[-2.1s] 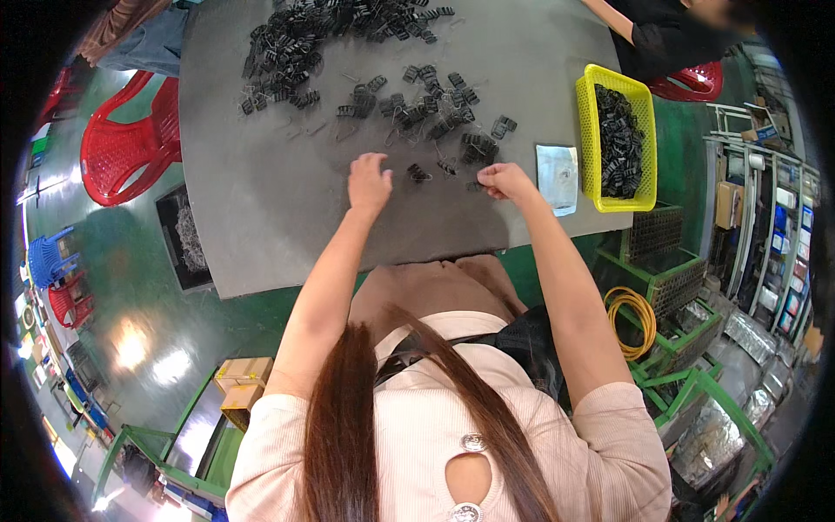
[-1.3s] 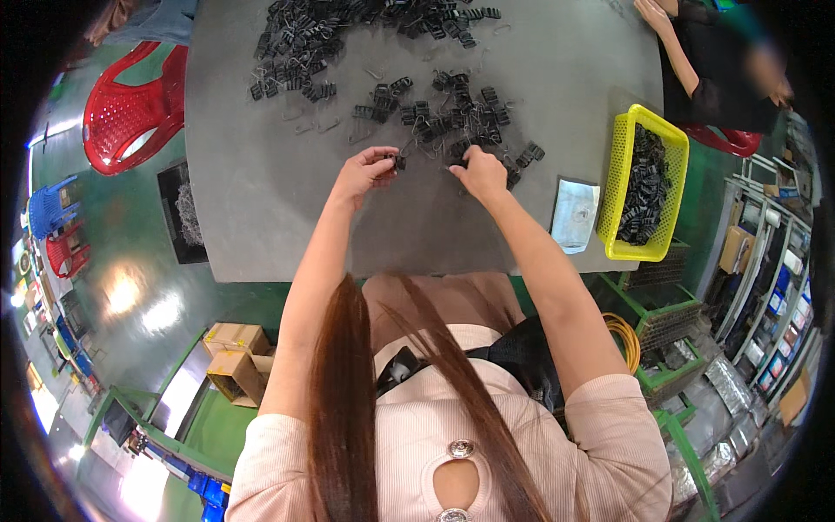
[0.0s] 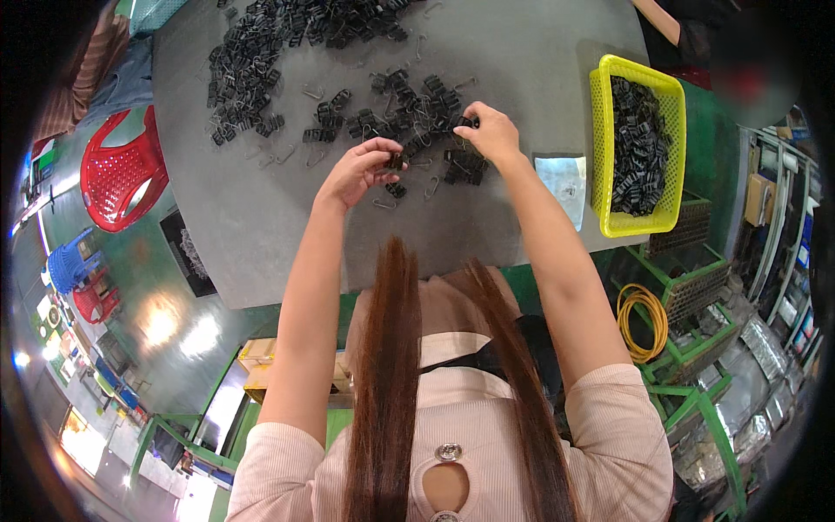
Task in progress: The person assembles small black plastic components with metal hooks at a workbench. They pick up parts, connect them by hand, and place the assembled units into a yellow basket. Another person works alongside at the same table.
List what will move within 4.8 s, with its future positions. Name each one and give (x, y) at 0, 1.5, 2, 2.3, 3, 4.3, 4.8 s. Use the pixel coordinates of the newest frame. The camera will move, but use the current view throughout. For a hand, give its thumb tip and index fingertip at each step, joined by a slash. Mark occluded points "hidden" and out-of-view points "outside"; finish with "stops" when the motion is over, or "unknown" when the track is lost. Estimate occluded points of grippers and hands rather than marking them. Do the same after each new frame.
handful of black plastic clips: (467, 124) (489, 118) (440, 89) (470, 98) (454, 110) (439, 132) hidden
handful of black plastic clips: (393, 161) hidden (377, 83) (362, 105) (353, 131) (414, 127) hidden
left hand: (387, 151)/(395, 150) (384, 109)/(380, 112) (388, 82)/(375, 77) (369, 93)/(369, 96) (360, 106)/(366, 109) (401, 134)/(406, 113) (385, 110)/(387, 103)
right hand: (460, 130)/(470, 117) (496, 104)/(485, 106) (434, 97)/(446, 84) (458, 76)/(452, 87) (437, 95)/(436, 95) (446, 138)/(450, 122) (468, 104)/(469, 100)

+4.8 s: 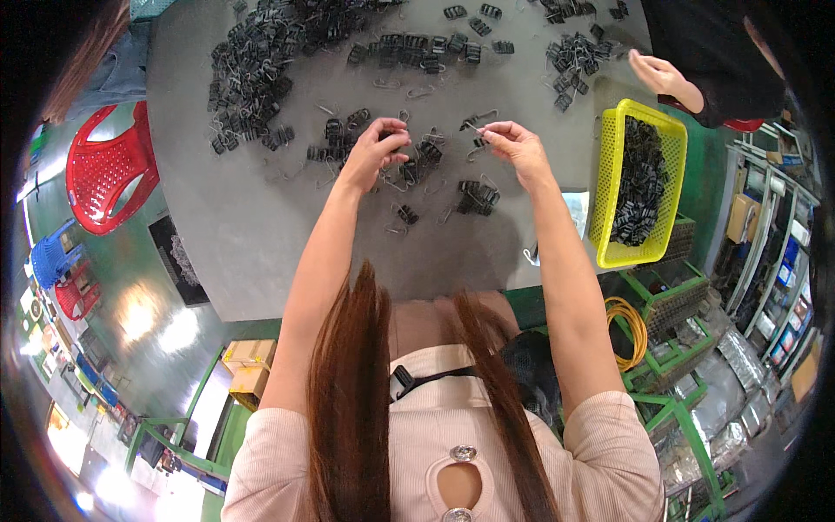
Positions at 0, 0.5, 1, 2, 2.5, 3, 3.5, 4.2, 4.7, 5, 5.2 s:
handful of black plastic clips: hidden (509, 159) (510, 166) (507, 195) (533, 213) (501, 199) (441, 173) (432, 183) (449, 187) (462, 195) (451, 201)
handful of black plastic clips: hidden hidden hidden (375, 199) (376, 219) (388, 220) (355, 209) (385, 191) (383, 179) (356, 166) (378, 174)
left hand: (404, 134)/(405, 126) (403, 133)/(409, 139) (416, 169)/(398, 157) (373, 190)/(371, 196) (392, 205)/(394, 201) (407, 206)/(401, 197) (368, 187)/(374, 184) (405, 166)/(415, 159) (404, 169)/(406, 169) (368, 160)/(354, 142) (397, 163)/(393, 139)
right hand: (486, 134)/(486, 129) (511, 145)/(511, 140) (505, 149)/(507, 150) (503, 192)/(511, 193) (523, 194)/(518, 193) (480, 186)/(483, 172) (418, 159)/(422, 159) (414, 195)/(402, 142) (431, 166)/(424, 144) (453, 195)/(454, 175) (452, 211)/(452, 189)

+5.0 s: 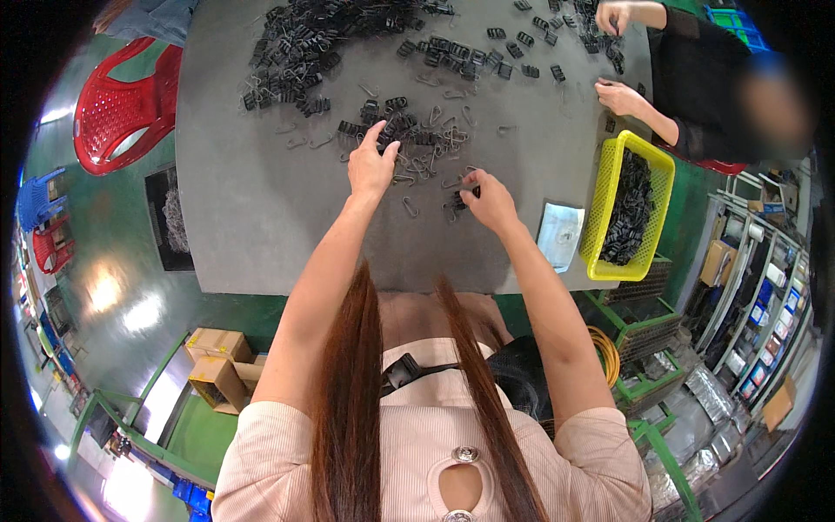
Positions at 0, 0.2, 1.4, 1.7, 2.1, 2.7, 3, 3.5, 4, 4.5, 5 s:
handful of black plastic clips: (474, 193) (462, 199) (638, 242) hidden hidden hidden hidden hidden hidden hidden hidden
handful of black plastic clips: (384, 147) (403, 158) (513, 229) hidden hidden hidden hidden hidden hidden hidden hidden
handful of black plastic clips: hidden hidden hidden hidden hidden (458, 127) (461, 131) (493, 139) (420, 158) (417, 138) (392, 125)
left hand: (397, 143)/(386, 126) (420, 153)/(420, 131) (537, 226)/(526, 225) (654, 227)/(631, 196) (413, 135)/(413, 121) (375, 113)/(376, 104) (353, 122)/(350, 106) (385, 112)/(387, 106) (381, 119)/(366, 116) (357, 156)/(357, 155) (310, 109)/(298, 114)
right hand: (466, 192)/(469, 174) (461, 208)/(464, 188) (633, 242)/(643, 240) (635, 259)/(649, 256) (472, 155)/(472, 138) (457, 131)/(459, 122) (469, 134)/(471, 125) (499, 144)/(500, 137) (415, 164)/(430, 150) (398, 123)/(403, 132) (382, 112)/(379, 120)

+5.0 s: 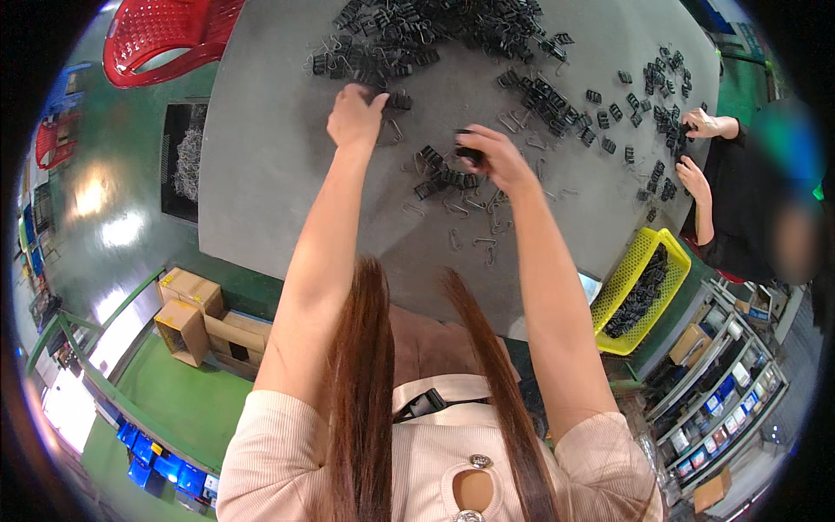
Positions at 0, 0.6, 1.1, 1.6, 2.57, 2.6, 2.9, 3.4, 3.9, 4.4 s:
handful of black plastic clips: (470, 153) (514, 183) (535, 225) (570, 259) (514, 256) (519, 261) (482, 246) (456, 220) (459, 224) (540, 274)
handful of black plastic clips: hidden hidden (432, 190) (438, 183) (398, 203) (407, 202) (433, 197) (411, 198) (394, 228) (496, 270)
left hand: (382, 97)/(366, 97) (407, 162)/(407, 156) (435, 172)/(438, 177) (460, 181)/(446, 173) (421, 192)/(416, 191) (423, 194)/(417, 191) (439, 210)/(431, 192) (410, 207)/(411, 188) (403, 219)/(404, 219) (520, 271)/(515, 259)
right hand: (466, 137)/(457, 141) (505, 179)/(513, 174) (526, 200)/(522, 206) (584, 238)/(570, 243) (500, 239)/(499, 238) (507, 242)/(504, 243) (469, 237)/(478, 230) (465, 226)/(470, 219) (462, 238)/(472, 220) (540, 269)/(543, 258)

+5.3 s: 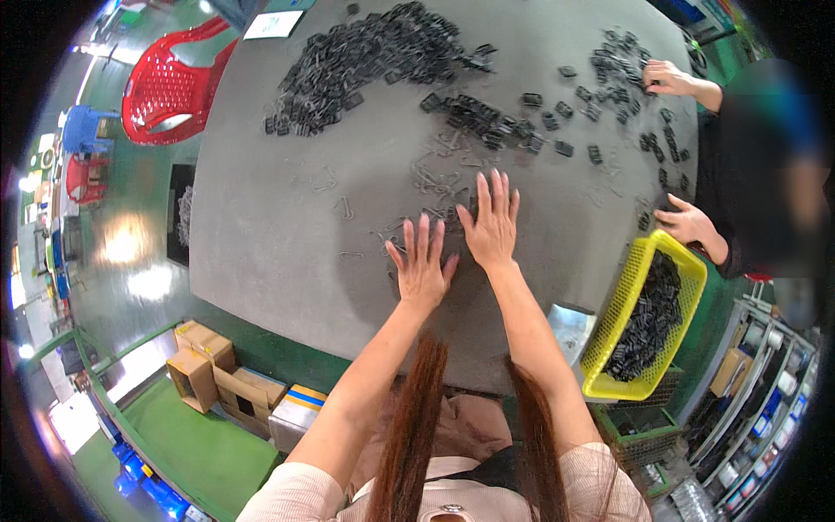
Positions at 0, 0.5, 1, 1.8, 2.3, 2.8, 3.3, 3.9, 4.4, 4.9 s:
pile of loose metal hooks: (444, 189) (355, 213) (331, 216) (227, 228) (190, 231) hidden hidden hidden hidden hidden
cluster of black clips with hooks: hidden hidden hidden hidden hidden hidden (391, 144) (448, 212) (460, 233) (432, 242)
left hand: (453, 259)/(438, 224) (357, 281)/(333, 253) (433, 228)/(435, 196) (365, 277)/(372, 251) (205, 215)/(199, 198) (231, 157)/(218, 139) (391, 145)/(389, 121) (424, 261)/(441, 236) (449, 223)/(448, 214) (376, 179)/(379, 169)
right hand: (464, 208)/(486, 178) (307, 205)/(301, 178) (520, 228)/(535, 215) (506, 227)/(522, 208) (517, 227)/(537, 212) (497, 238)/(523, 217) (378, 172)/(410, 121) (524, 267)/(532, 245) (467, 245)/(477, 222) (481, 235)/(490, 206)

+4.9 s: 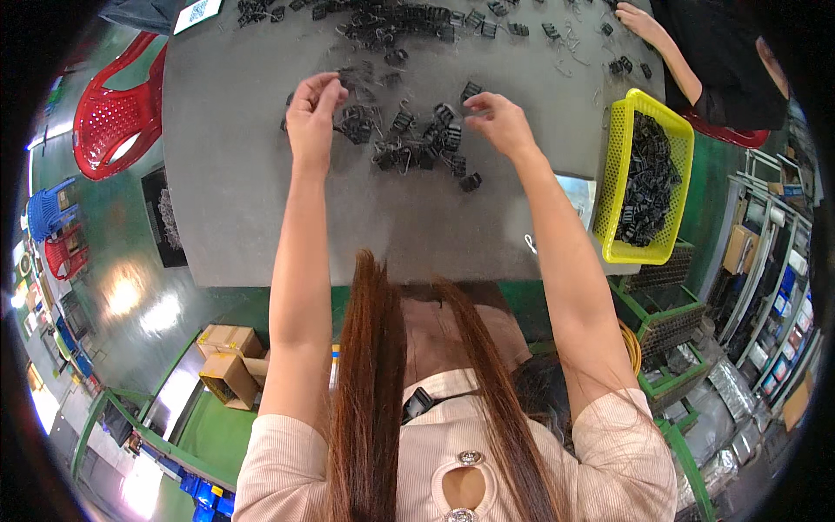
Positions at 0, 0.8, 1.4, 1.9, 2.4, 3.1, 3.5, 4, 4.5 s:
left hand: (347, 89)/(349, 81) (438, 130)/(436, 106) (386, 129)/(393, 121) (419, 124)/(424, 118) (474, 101)/(469, 98) (447, 106)/(437, 119) (422, 96)/(412, 100) (472, 122)/(460, 104) (436, 120)/(418, 110)
right hand: (463, 123)/(465, 95) (516, 130)/(515, 128) (495, 132)/(496, 131) (524, 131)/(517, 125) (523, 151)/(525, 146) (500, 116)/(504, 109) (490, 96)/(504, 90) (517, 117)/(513, 122) (477, 99)/(492, 90)

